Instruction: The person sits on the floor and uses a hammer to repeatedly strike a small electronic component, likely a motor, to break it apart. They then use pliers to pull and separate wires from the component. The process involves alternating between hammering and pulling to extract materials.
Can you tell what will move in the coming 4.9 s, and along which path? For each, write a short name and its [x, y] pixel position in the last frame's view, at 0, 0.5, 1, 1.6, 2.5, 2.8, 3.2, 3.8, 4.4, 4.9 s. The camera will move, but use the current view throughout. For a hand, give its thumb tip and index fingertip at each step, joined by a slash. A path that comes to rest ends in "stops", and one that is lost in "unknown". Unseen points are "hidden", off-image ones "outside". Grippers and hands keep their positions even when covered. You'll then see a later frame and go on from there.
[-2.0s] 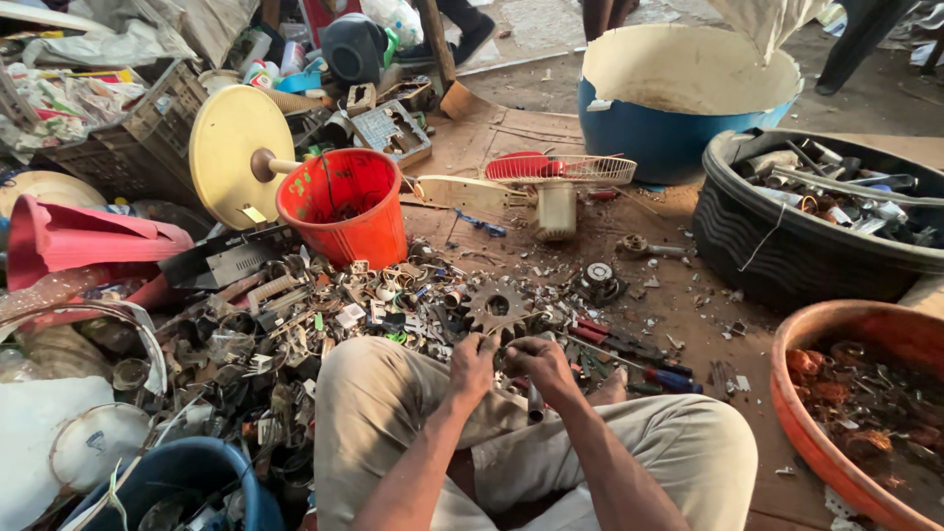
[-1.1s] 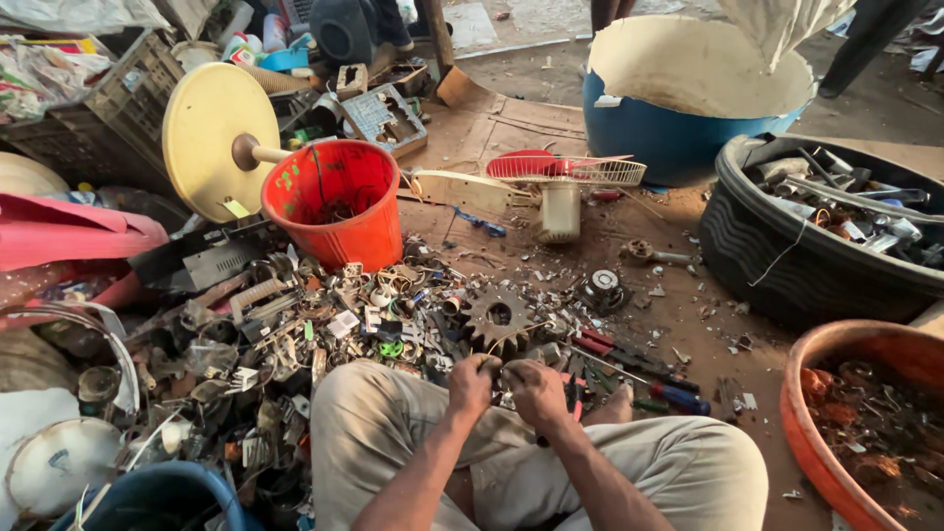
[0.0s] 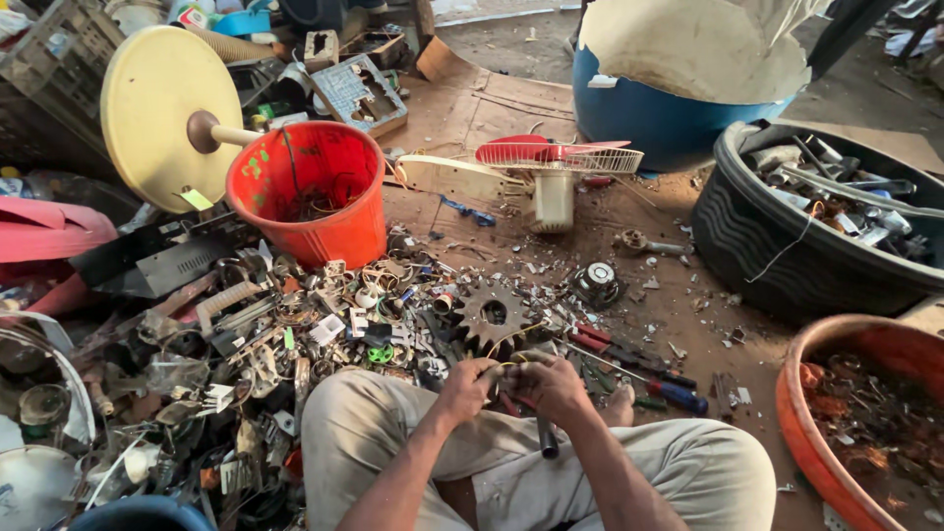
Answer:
small component with yellow wire: [506, 370] [496, 361] [488, 356] [495, 351] [506, 345] [499, 348] [492, 349] [487, 340] [498, 369] [510, 367]
left hand: [503, 370]/[504, 377] [492, 362]/[496, 368] [483, 354]/[490, 364] [493, 350]/[500, 357] [506, 344]/[513, 355] [500, 347]/[508, 355] [490, 349]/[498, 356] [489, 338]/[497, 343] [482, 345]/[497, 343] [500, 368]/[507, 368]
right hand: [525, 364]/[515, 357] [523, 367]/[518, 361] [636, 333]/[635, 321] [893, 384]/[895, 378] [765, 312]/[763, 312] [781, 304]/[783, 301] [761, 354]/[759, 338] [371, 184]/[368, 167] [506, 401]/[520, 370] [544, 371]/[541, 356]

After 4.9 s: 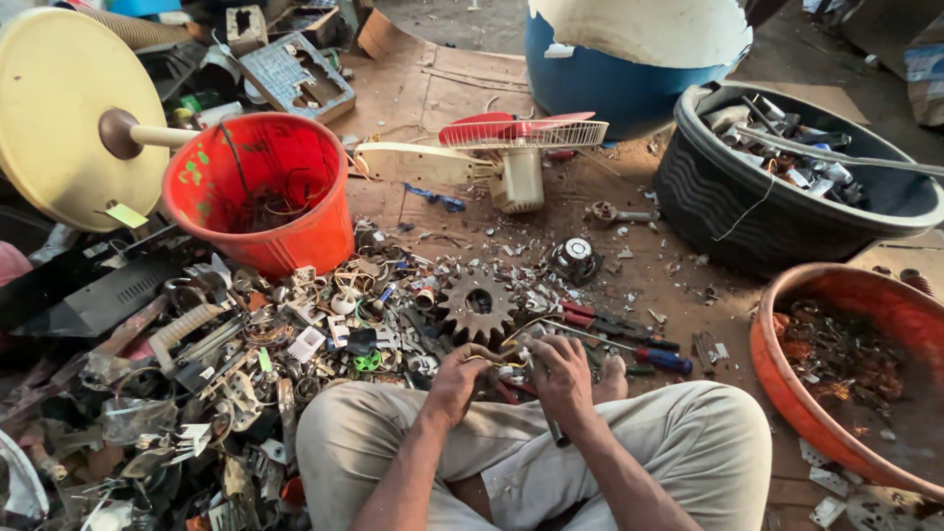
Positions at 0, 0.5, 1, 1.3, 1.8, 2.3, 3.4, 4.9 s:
metal-handled hammer: [550, 413] [550, 413] [550, 413] [550, 413] [550, 413] [550, 413] [542, 386] [496, 319]
small component with yellow wire: [499, 358] [501, 363] [509, 343] [503, 348] [494, 351] [510, 357] [460, 323] [456, 325]
left hand: [488, 360]/[494, 359] [489, 349]/[483, 349] [505, 365]/[501, 356] [501, 357]/[509, 354] [486, 349]/[498, 346] [508, 352]/[513, 346] [452, 326]/[451, 332] [451, 327]/[452, 328]
right hand: [535, 359]/[531, 344] [516, 368]/[524, 350] [513, 358]/[520, 349] [510, 361]/[517, 346] [492, 384]/[499, 373] [519, 346]/[514, 339] [533, 397]/[536, 391] [501, 354]/[511, 321]

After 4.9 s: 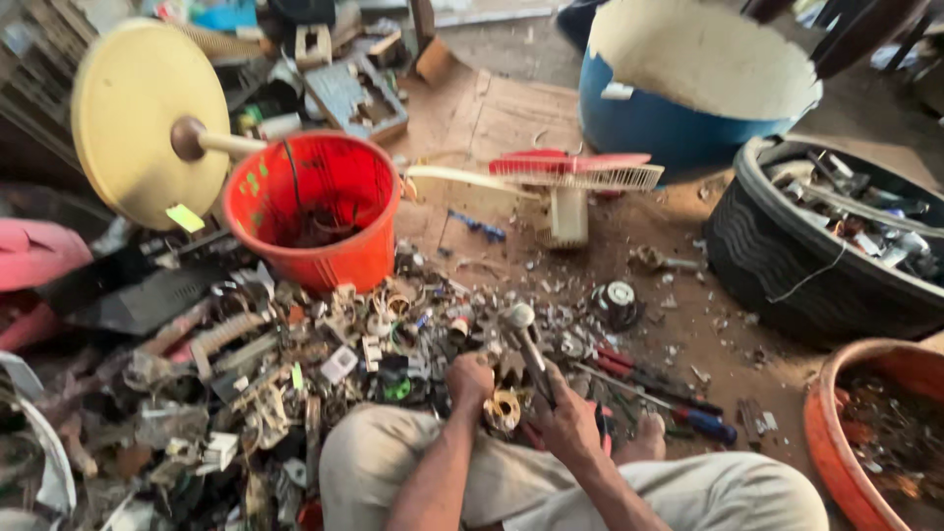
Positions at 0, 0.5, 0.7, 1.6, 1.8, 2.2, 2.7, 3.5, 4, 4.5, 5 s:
metal-handled hammer: [534, 360] [529, 376] [525, 363] [537, 363] [528, 373] [544, 369] [533, 362] [532, 363] [546, 357] [568, 349] [557, 343]
right hand: [534, 396]/[547, 361] [537, 408]/[545, 376] [533, 401]/[542, 370] [544, 403]/[552, 373] [537, 403]/[548, 375] [544, 406]/[555, 378] [538, 400]/[545, 374] [538, 404]/[549, 377] [546, 398]/[561, 370] [559, 390]/[573, 369] [558, 393]/[574, 367]

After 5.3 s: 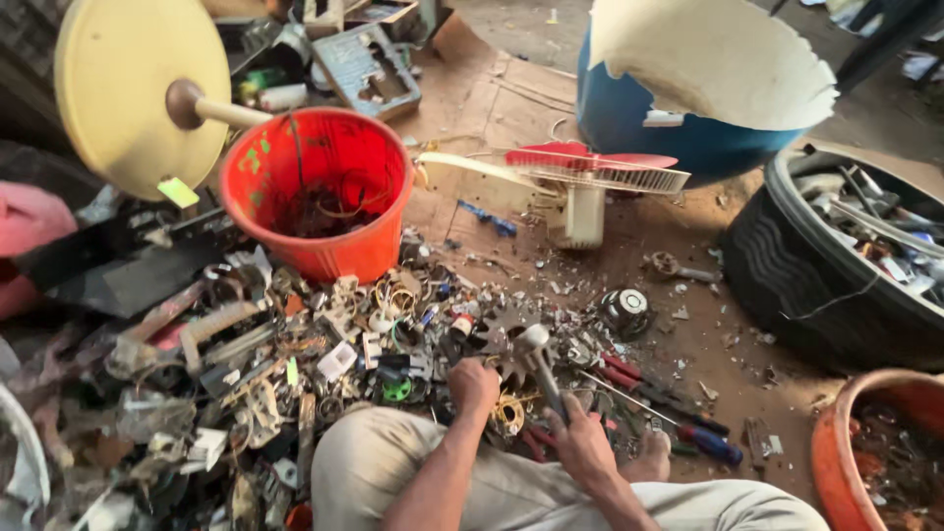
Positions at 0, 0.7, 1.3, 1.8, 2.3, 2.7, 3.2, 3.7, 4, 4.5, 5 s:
metal-handled hammer: [546, 379] [558, 384] [568, 372] [556, 374] [549, 378] [556, 384] [558, 388] [547, 391] [548, 393] [553, 390] [565, 403]
small component with yellow wire: [491, 363] [482, 358] [484, 355] [485, 354] [484, 354] [493, 357] [505, 348] stops
left hand: [487, 363]/[485, 366] [478, 357]/[478, 360] [485, 355]/[482, 357] [483, 355]/[483, 356] [484, 358]/[482, 354] [496, 364]/[485, 347] [511, 364]/[507, 358] [509, 370]/[509, 361] [509, 365]/[507, 360] [511, 367]/[510, 354] [503, 365]/[505, 353]
right hand: [550, 409]/[563, 388] [560, 423]/[573, 399] [563, 407]/[570, 387] [556, 410]/[568, 389] [552, 408]/[563, 391] [554, 416]/[563, 398] [556, 419]/[563, 403] [550, 423]/[564, 404] [550, 424]/[565, 403] [553, 422]/[565, 401] [564, 417]/[557, 417]

